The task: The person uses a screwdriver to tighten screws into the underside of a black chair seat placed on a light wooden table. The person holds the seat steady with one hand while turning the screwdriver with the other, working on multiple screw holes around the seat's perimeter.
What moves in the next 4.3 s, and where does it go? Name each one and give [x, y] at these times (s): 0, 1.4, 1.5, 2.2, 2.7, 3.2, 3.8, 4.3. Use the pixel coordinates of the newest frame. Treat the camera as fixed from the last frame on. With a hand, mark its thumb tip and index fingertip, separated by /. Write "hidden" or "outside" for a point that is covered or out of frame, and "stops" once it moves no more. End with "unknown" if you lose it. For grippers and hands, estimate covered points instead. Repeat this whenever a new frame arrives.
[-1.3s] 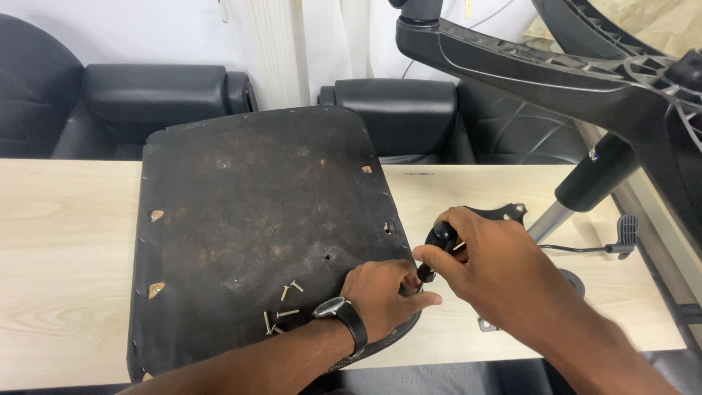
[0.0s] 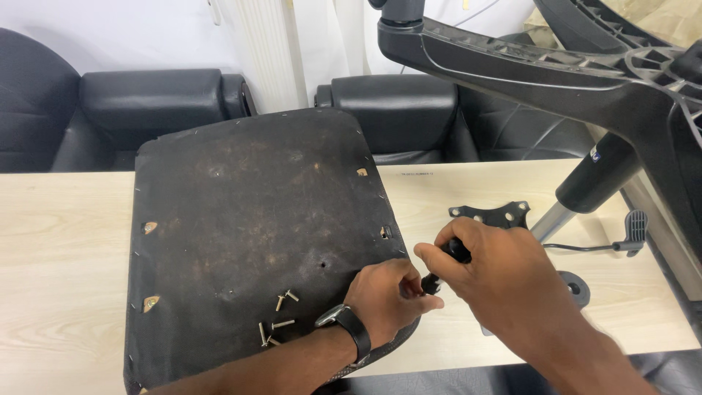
black-handled screwdriver: [444, 267] [429, 254] [426, 255] [428, 253] [435, 251] [438, 255] [420, 254] [406, 239]
left hand: [440, 305]/[417, 296] [424, 296]/[419, 296] [422, 297]/[418, 296] [433, 300]/[414, 293] [429, 290]/[424, 291] [421, 297]/[423, 299] [398, 302]/[408, 272] [367, 303]/[366, 265]
right hand: [429, 266]/[419, 240] [416, 258]/[432, 230] [420, 261]/[413, 222] [395, 255]/[446, 232] [419, 248]/[435, 234] [440, 258]/[431, 232] [405, 261]/[413, 247] [384, 222]/[400, 231]

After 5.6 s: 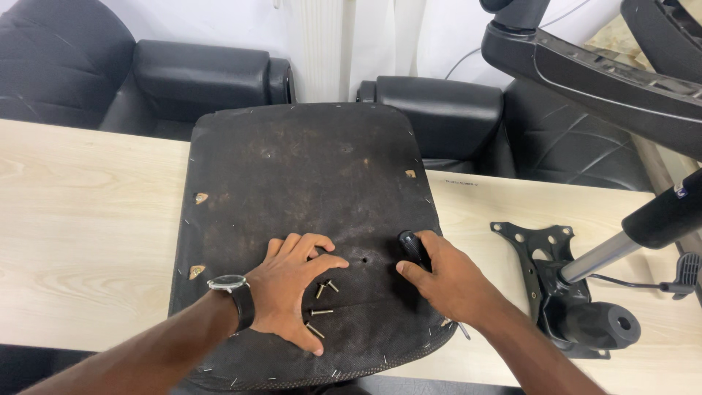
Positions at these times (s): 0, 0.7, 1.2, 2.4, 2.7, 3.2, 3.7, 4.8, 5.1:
black-handled screwdriver: [426, 267] [426, 267] [424, 265] [435, 268] [438, 270] [444, 250] [449, 248] [446, 277] [460, 280]
silver screw: [315, 330] [325, 309] [332, 295] [396, 255] [410, 259] [426, 240] [425, 241] [419, 265] [433, 258]
left hand: [314, 352]/[343, 264] [322, 327]/[318, 295] [328, 305]/[327, 296] [389, 255]/[394, 233] [355, 261]/[358, 242] [357, 257]/[336, 197] [361, 256]/[337, 192] [351, 272]/[335, 204] [362, 247]/[354, 218]
right hand: [398, 265]/[414, 252] [397, 264]/[411, 248] [396, 266]/[411, 254] [398, 268]/[400, 254] [408, 272]/[410, 268] [420, 242]/[439, 238] [422, 248]/[431, 253] [418, 273]/[430, 276] [432, 262]/[435, 272]

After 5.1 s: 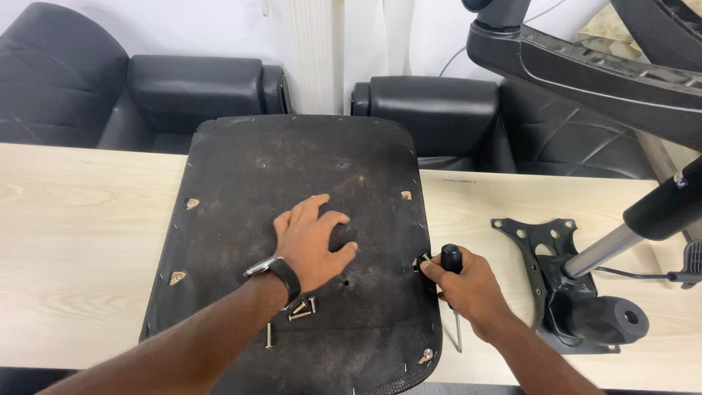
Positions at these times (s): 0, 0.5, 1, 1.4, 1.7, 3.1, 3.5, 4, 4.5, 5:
silver screw: [424, 259] [426, 259] [417, 257] [384, 237] [395, 242] [413, 258] [414, 263] stops
left hand: [352, 250]/[344, 221] [393, 273]/[405, 246] [409, 263]/[413, 259] [389, 247]/[392, 235] [395, 242]/[400, 235] [411, 265]/[415, 259] [409, 267]/[413, 263] [413, 271]/[409, 270] [412, 275]/[415, 258] [420, 271]/[411, 270]

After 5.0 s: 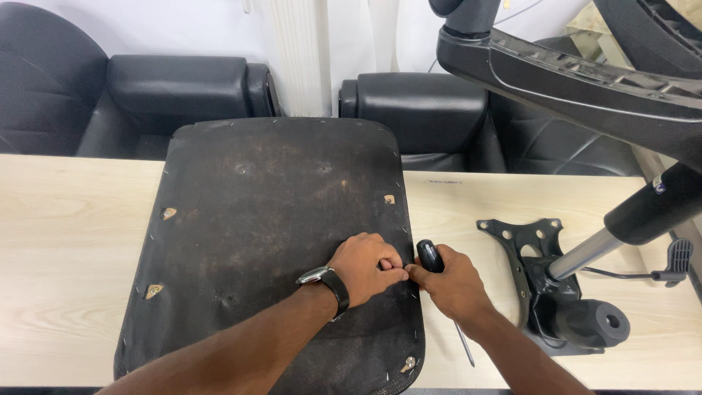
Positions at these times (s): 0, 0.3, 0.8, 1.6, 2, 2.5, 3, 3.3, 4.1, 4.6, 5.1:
black-handled screwdriver: [439, 279] [438, 279] [440, 282] [453, 263] [453, 259] [447, 257] [446, 255] [446, 256] [444, 251] [448, 237] [457, 229]
right hand: [407, 268]/[416, 273] [408, 267]/[415, 273] [415, 272]/[419, 275] [440, 233]/[450, 233] [449, 218]/[446, 236] [448, 217]/[442, 234] [446, 216]/[441, 231] [444, 217]/[441, 232] [449, 216]/[442, 234] [461, 206]/[453, 223] [475, 202]/[467, 213]

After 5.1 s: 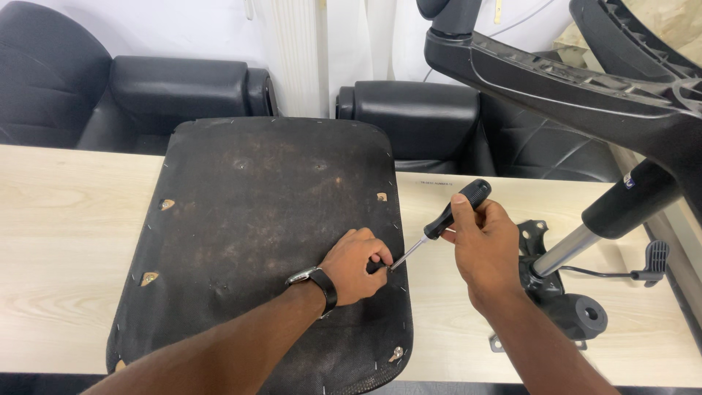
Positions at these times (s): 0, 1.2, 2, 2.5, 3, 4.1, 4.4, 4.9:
black-handled screwdriver: [443, 222] [421, 215] [419, 226] [410, 224] [403, 225] [407, 219] [412, 224] [421, 228]
left hand: [385, 275]/[387, 268] [391, 274]/[386, 270] [392, 271]/[386, 268] [389, 276]/[385, 270] [407, 272]/[384, 266] [404, 271]/[398, 264] [403, 266]/[388, 260] [401, 265]/[395, 262]
right hand: [459, 196]/[452, 207] [413, 204]/[431, 201] [390, 220]/[413, 212] [408, 235]/[388, 195] [378, 226]/[413, 216] [393, 227]/[411, 220] [386, 222]/[425, 225] [397, 228]/[415, 220]

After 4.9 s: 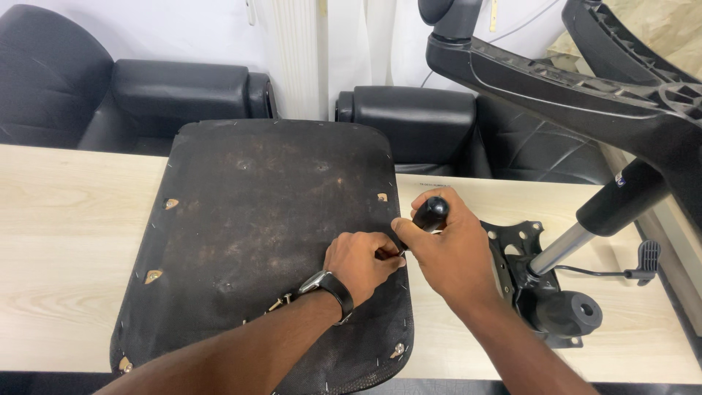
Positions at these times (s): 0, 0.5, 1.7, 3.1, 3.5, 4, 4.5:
right hand: [399, 223]/[415, 216] [420, 231]/[416, 199] [382, 218]/[423, 224] [391, 233]/[426, 229] [386, 236]/[420, 240] [400, 243]/[412, 216] [402, 249]/[400, 229]

